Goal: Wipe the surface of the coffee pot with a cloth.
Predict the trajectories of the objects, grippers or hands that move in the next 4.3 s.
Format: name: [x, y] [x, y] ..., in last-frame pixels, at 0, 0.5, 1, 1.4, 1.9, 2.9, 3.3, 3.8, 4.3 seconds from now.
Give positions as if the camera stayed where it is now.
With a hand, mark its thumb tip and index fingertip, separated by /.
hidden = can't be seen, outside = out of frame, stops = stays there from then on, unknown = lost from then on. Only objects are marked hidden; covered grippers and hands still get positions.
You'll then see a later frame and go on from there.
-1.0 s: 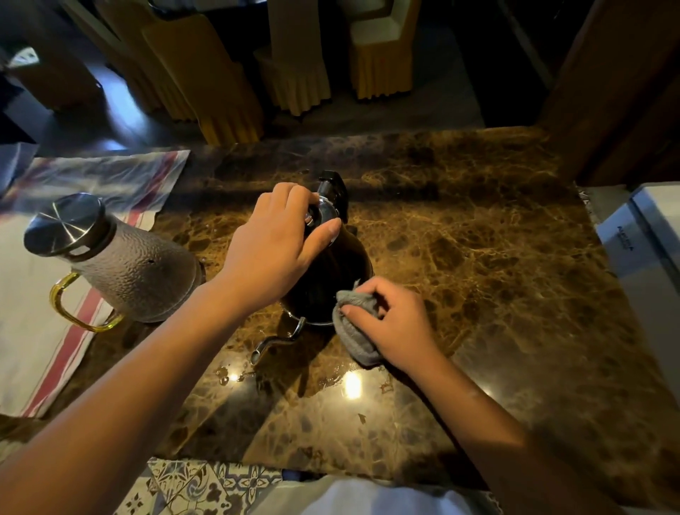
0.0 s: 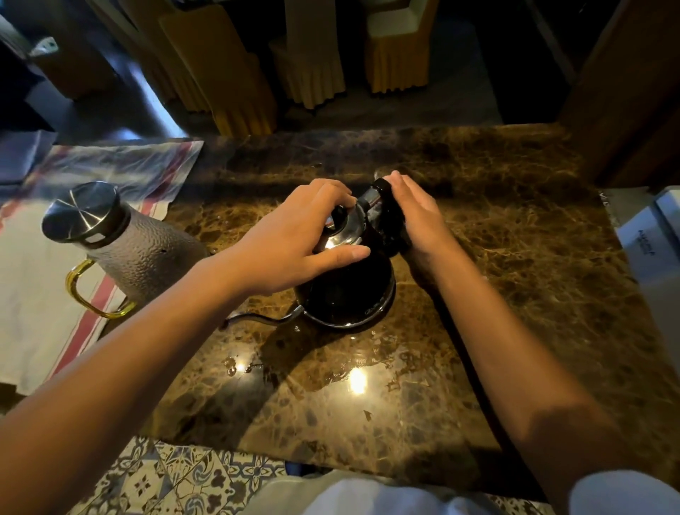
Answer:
black gooseneck coffee pot: [342, 268] [348, 257] [329, 259] [316, 255] [310, 254] [300, 263] stops
small gray cloth: hidden hidden [382, 308] [327, 319] [348, 310] [308, 308] [475, 277] [590, 278] [531, 278]
left hand: [368, 247]/[356, 199] [365, 219]/[352, 181] [345, 222]/[332, 181] [323, 220]/[322, 183] [293, 196]/[301, 181] [313, 233]/[306, 240] [435, 205]/[431, 201] [513, 210]/[511, 213] [487, 231]/[477, 207]
right hand: [388, 176]/[371, 190] [421, 227]/[409, 244] [359, 307]/[360, 299] [301, 319]/[311, 310] [349, 272]/[343, 267] [331, 308]/[341, 274] [549, 258]/[558, 258] [667, 212]/[667, 211] [582, 227]/[586, 213]

